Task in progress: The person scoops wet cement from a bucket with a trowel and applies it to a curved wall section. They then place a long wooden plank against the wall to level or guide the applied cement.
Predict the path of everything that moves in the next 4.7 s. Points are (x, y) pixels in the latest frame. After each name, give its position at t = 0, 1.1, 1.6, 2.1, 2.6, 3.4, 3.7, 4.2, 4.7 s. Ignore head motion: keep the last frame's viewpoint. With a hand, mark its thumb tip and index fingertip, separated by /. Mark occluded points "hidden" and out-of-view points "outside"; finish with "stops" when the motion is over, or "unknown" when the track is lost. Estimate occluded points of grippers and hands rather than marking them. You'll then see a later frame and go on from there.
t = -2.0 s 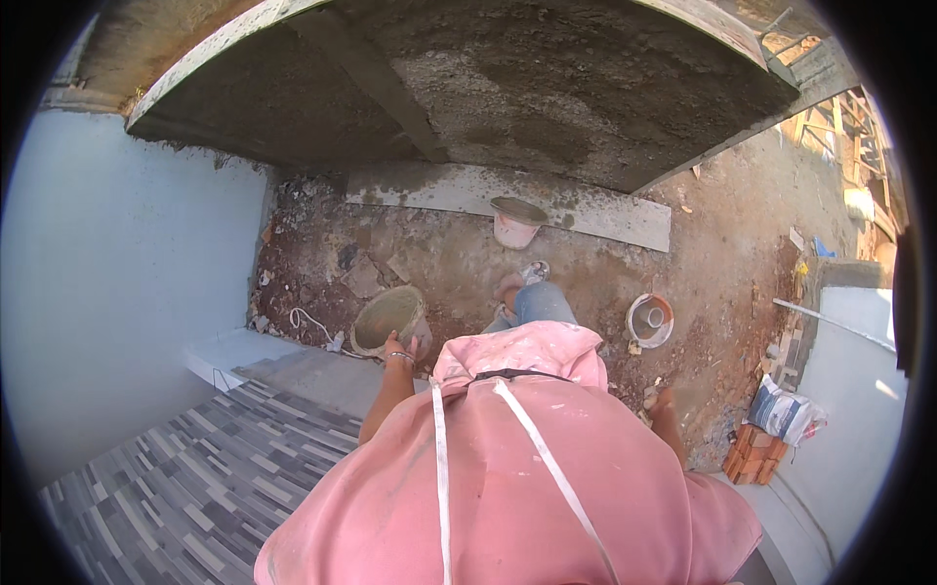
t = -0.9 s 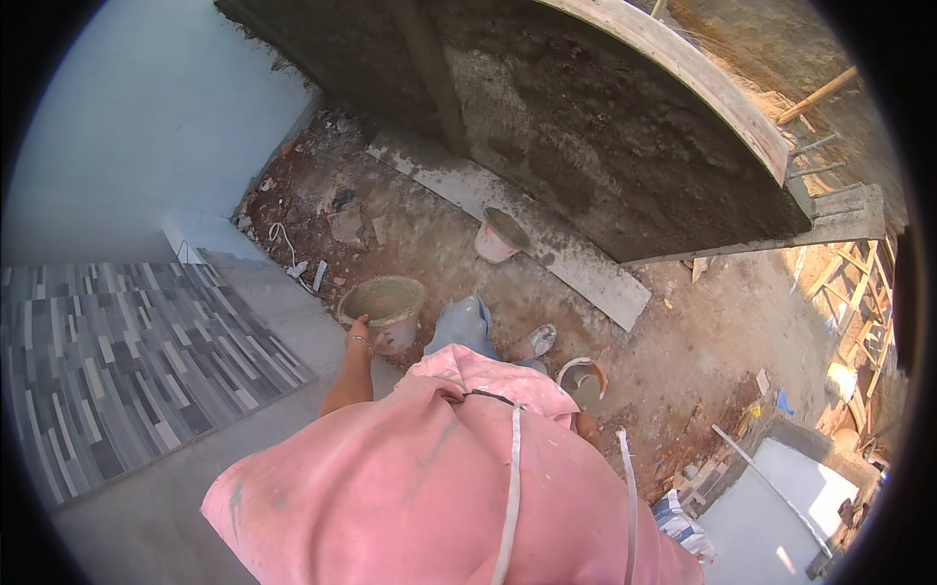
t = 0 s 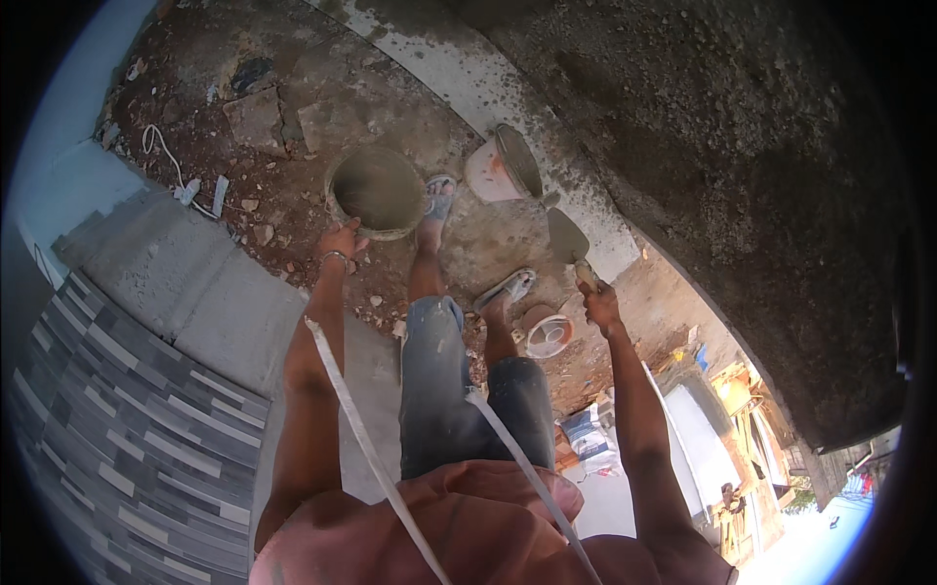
cement-coated empty bucket: (376, 192) (411, 158) stops
wooden-handled trowel: (574, 249) (556, 163) stops
long pale straightedge plank: hidden (482, 550) (451, 547) (483, 550) (564, 559) (553, 458) (594, 378) (601, 321) (426, 244)
left hand: (360, 222)/(350, 219) (303, 323)/(299, 321) (446, 341)/(446, 311) (378, 369)/(369, 351) (462, 385)/(452, 365) (479, 343)/(501, 321) (559, 298)/(564, 274) (556, 291)/(570, 253) (269, 188)/(336, 166)
right hand: (576, 283)/(584, 293) (499, 517)/(492, 518) (478, 517)/(479, 516) (479, 542)/(487, 539) (565, 566)/(571, 559) (581, 541)/(597, 517) (620, 476)/(636, 458) (660, 414)/(672, 394) (604, 372)/(642, 363)

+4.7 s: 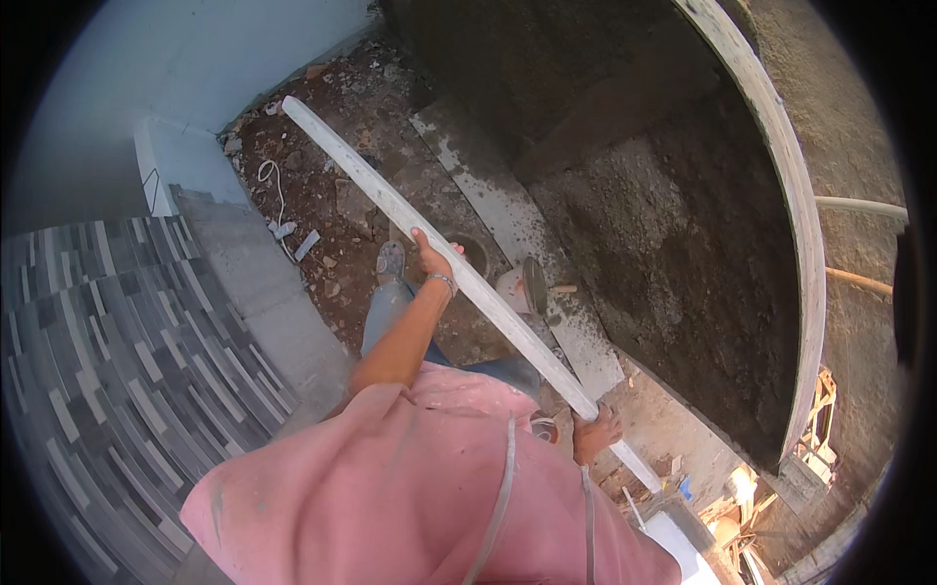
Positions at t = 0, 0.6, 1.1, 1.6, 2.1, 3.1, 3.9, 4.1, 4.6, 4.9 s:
long pale straightedge plank: (476, 290) (418, 183) (450, 125) (469, 134) (476, 125) (479, 124) (466, 102) (466, 95) (464, 68) (466, 56)
left hand: (410, 229)/(438, 237) (363, 118)/(389, 137) (423, 85)/(431, 105) (444, 97)/(450, 113) (450, 91)/(452, 108) (449, 83)/(446, 102) (441, 67)/(441, 88) (442, 57)/(441, 78) (438, 30)/(445, 50) (436, 17)/(447, 38)
right hand: (576, 411)/(604, 405) (555, 332)/(543, 317) (539, 216)/(529, 218) (533, 206)/(527, 209) (544, 203)/(538, 202) (559, 222)/(545, 214) (562, 207)/(544, 200) (568, 203)/(550, 195) (581, 196)/(563, 183) (588, 183)/(566, 177)

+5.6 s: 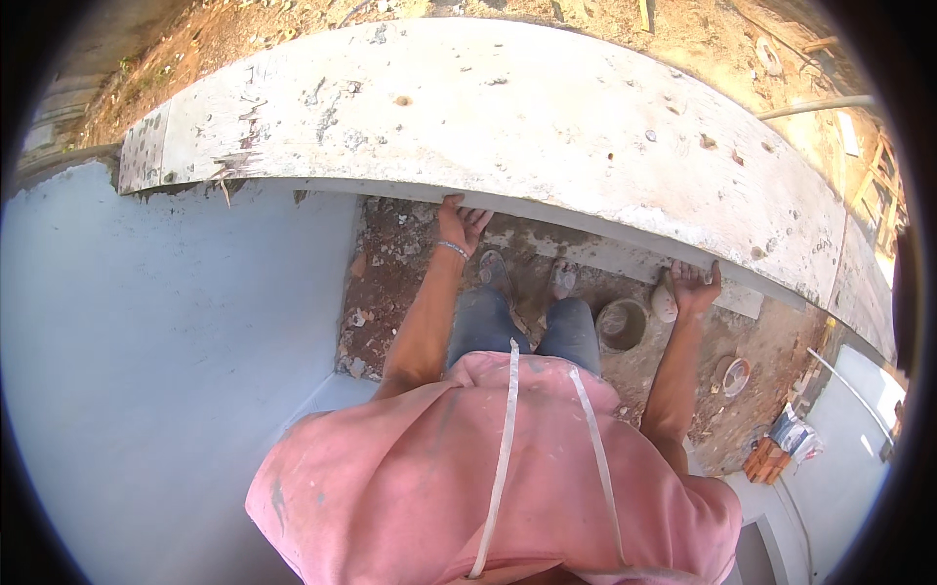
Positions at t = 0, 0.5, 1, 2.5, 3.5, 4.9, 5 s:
long pale straightedge plank: (549, 214) (568, 248) (743, 301) (523, 201) (524, 195) (737, 268) (738, 269)
left hand: (459, 192)/(465, 187) (441, 191)/(462, 186) (437, 193)/(458, 191) (442, 190)/(456, 186) (408, 190)/(431, 181) (342, 193)/(368, 181) (338, 196)/(364, 181)
right hand: (716, 260)/(696, 259) (723, 266)/(706, 255) (725, 270)/(709, 252) (758, 278)/(740, 266) (790, 300)/(768, 276) (800, 319)/(779, 288) (800, 319)/(780, 288)

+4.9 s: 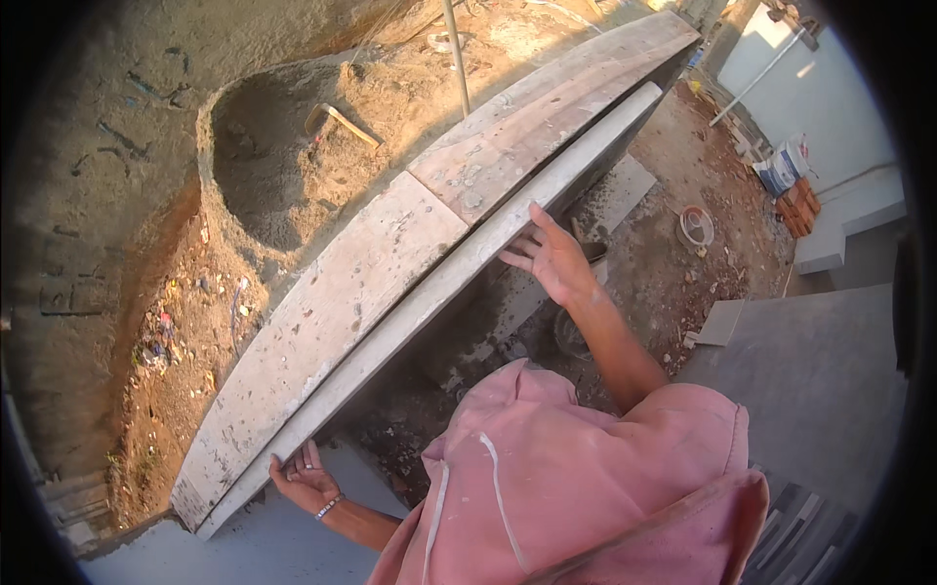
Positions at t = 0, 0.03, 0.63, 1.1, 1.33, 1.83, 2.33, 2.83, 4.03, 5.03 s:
long pale straightedge plank: (447, 278) (446, 279) (446, 262) (529, 286) (563, 334) (617, 342) (625, 335) (607, 226) hidden (620, 139)
left hand: (268, 457)/(283, 443) (268, 459)/(282, 444) (264, 457)/(272, 442) (342, 455)/(351, 439) (412, 455)/(419, 444) (490, 456)/(488, 442) (533, 447)/(524, 434) (540, 291)/(539, 292) (547, 223)/(543, 225) (590, 161)/(584, 167)
right hand: (539, 208)/(521, 212) (537, 210)/(519, 212) (534, 196)/(523, 203) (596, 242)/(577, 244) (631, 275)/(617, 279) (697, 267)/(674, 261) (691, 248)/(674, 248) (649, 187)/(640, 192) (632, 135)/(624, 143) (679, 81)/(670, 88)

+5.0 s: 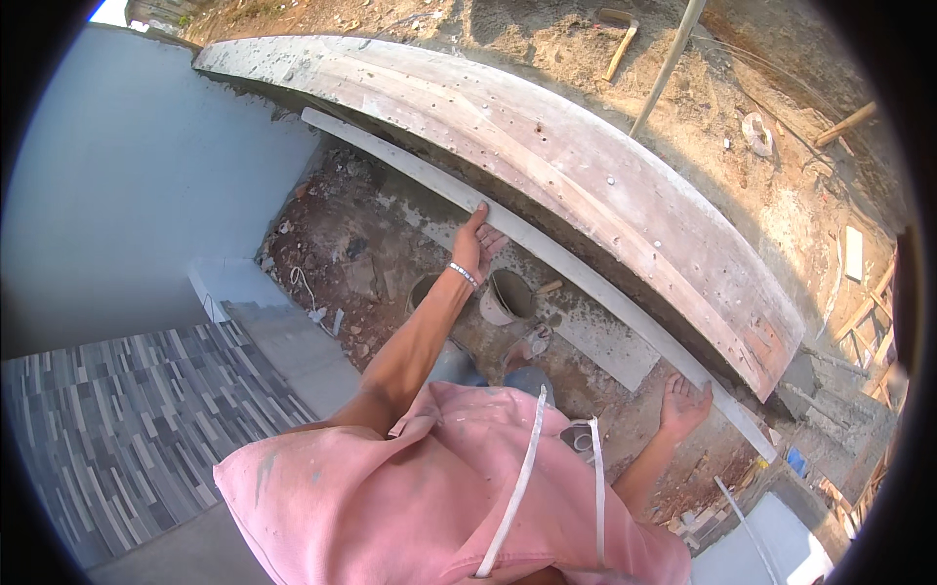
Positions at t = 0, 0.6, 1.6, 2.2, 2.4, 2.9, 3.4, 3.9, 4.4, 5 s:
long pale straightedge plank: (556, 257) (528, 244) (443, 336) (217, 387) (175, 382) (193, 449) (218, 428) (246, 434) (240, 441) (240, 441)
left hand: (482, 203)/(496, 210) (488, 185)/(499, 197) (445, 257)/(471, 264) (328, 329)/(346, 316) (300, 347)/(310, 332) (294, 399)/(302, 383) (287, 402)/(304, 387) (283, 414)/(311, 403) (307, 418)/(315, 412) (455, 408)/(473, 417)
right hand: (709, 383)/(700, 372) (775, 428)/(766, 406) (761, 528)/(777, 481) (262, 370)/(273, 333) (217, 392)/(212, 363) (237, 442)/(223, 423) (309, 366)/(313, 361) (543, 383)/(545, 388) (490, 363)/(491, 379) (468, 436)/(456, 434)

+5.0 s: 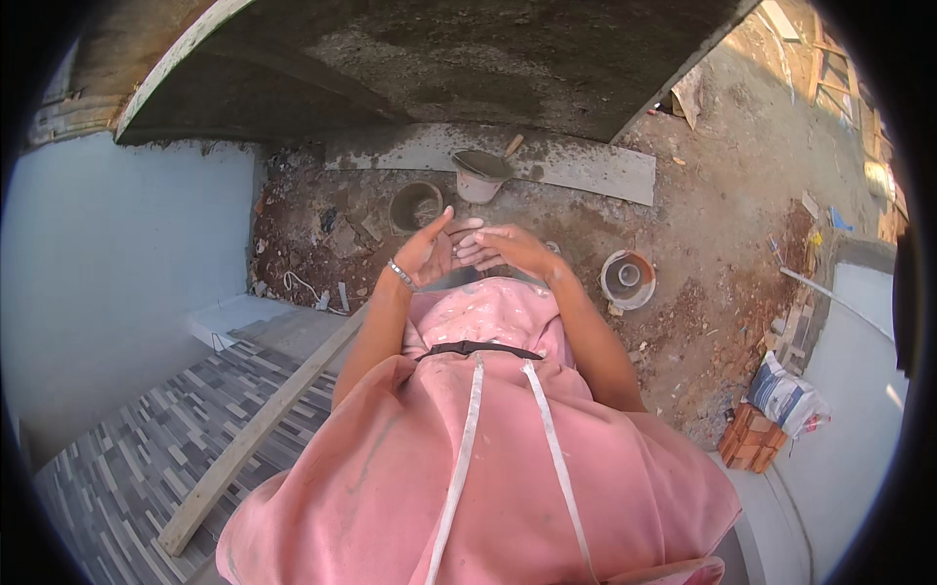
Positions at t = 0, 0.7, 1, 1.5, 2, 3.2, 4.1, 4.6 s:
cement-coated empty bucket: (416, 208) (416, 208) (416, 208) (408, 224) (407, 213) (524, 222) (546, 160) (540, 155)
pale pink cement bucket: (480, 175) (480, 175) (480, 175) (480, 175) (480, 175) (581, 255) (535, 213) (515, 208)
wooden-handled trowel: (512, 148) (512, 148) (512, 148) (530, 159) (548, 172) (613, 276) (606, 293) (566, 288)
left hand: (446, 207)/(475, 220) (385, 262)/(384, 255) (408, 187)/(410, 188) (385, 211)/(383, 204) (393, 218)/(392, 222) (507, 218)/(518, 225) (527, 175)/(524, 182) (519, 165)/(511, 171)
right hand: (478, 236)/(468, 249) (601, 340)/(596, 342) (538, 219)/(543, 218) (515, 152)/(515, 143) (539, 193)/(548, 197) (582, 266)/(580, 271) (585, 285)/(583, 294) (552, 289)/(546, 296)

